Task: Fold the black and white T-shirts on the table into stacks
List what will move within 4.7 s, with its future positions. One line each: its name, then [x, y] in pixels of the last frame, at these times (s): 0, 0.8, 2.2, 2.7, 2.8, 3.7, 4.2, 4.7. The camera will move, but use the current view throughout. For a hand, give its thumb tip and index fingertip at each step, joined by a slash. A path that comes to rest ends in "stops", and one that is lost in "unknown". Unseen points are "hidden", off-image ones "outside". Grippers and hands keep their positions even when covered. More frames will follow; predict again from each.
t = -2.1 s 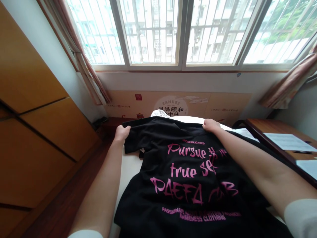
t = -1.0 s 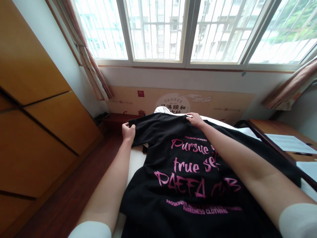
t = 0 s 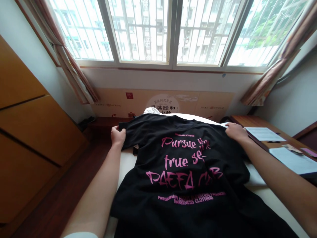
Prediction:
black T-shirt with pink lettering: [184, 171] [184, 172] hidden hidden hidden [191, 182] [190, 179] [190, 177]
right hand: [224, 129]/[223, 126] [233, 131]/[236, 130] unknown

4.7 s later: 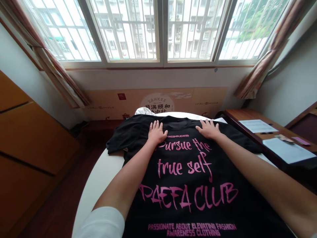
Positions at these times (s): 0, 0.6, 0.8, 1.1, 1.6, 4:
black T-shirt with pink lettering: [186, 177] [186, 177] [185, 178] [184, 177] [185, 177] [177, 184]
right hand: [196, 126]/[200, 121] [208, 129]/[212, 124] [229, 140]/[230, 136] [245, 142]/[246, 139] [254, 141]/[255, 141] outside

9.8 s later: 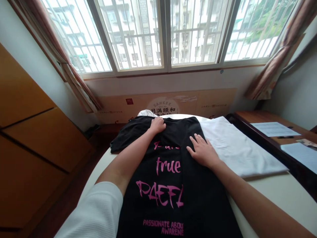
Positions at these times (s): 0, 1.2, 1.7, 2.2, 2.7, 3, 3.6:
black T-shirt with pink lettering: [174, 175] [171, 178] [172, 179] [176, 177] [190, 177] [187, 176] [185, 173]
left hand: [165, 123]/[164, 121] [128, 133]/[123, 131] [126, 128]/[128, 129] [182, 109]/[180, 110] [202, 118]/[199, 120] [193, 124]/[195, 122] [187, 115]/[186, 114]
right hand: [188, 147]/[191, 137] [188, 147]/[191, 137] [188, 147]/[191, 137] [188, 146]/[191, 136] [190, 145]/[190, 136] [204, 133]/[206, 126] [200, 137]/[198, 133]

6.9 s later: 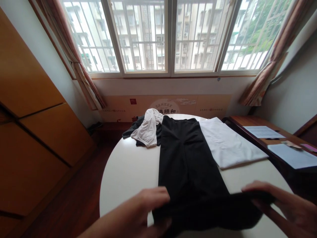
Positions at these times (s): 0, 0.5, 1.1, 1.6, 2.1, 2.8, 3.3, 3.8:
black T-shirt with pink lettering: [189, 173] [182, 129] [182, 131] [181, 129] [187, 128] [226, 143] [229, 135] [223, 136]
left hand: [169, 224]/[172, 220] [169, 107]/[171, 106] [165, 120]/[165, 114] [166, 135]/[162, 137] [175, 127]/[174, 129] [205, 136]/[205, 138] [204, 127]/[202, 126] [234, 159]/[216, 144]

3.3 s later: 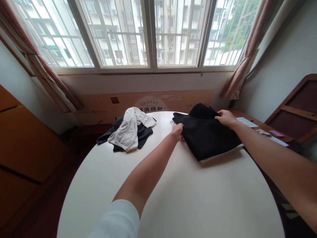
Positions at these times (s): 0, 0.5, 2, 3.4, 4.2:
black T-shirt with pink lettering: [208, 134] [205, 132] [199, 132] stops
crumpled white T-shirt: [129, 129] [129, 129] [129, 129] [166, 143] [168, 140]
left hand: [187, 125]/[185, 124] [215, 157]/[198, 142] [160, 140]/[161, 134] [167, 129]/[166, 133] [159, 131]/[159, 135]
right hand: [214, 118]/[215, 116] [214, 127]/[218, 127] [189, 139]/[192, 131] [169, 151]/[169, 138] [181, 136]/[182, 133]

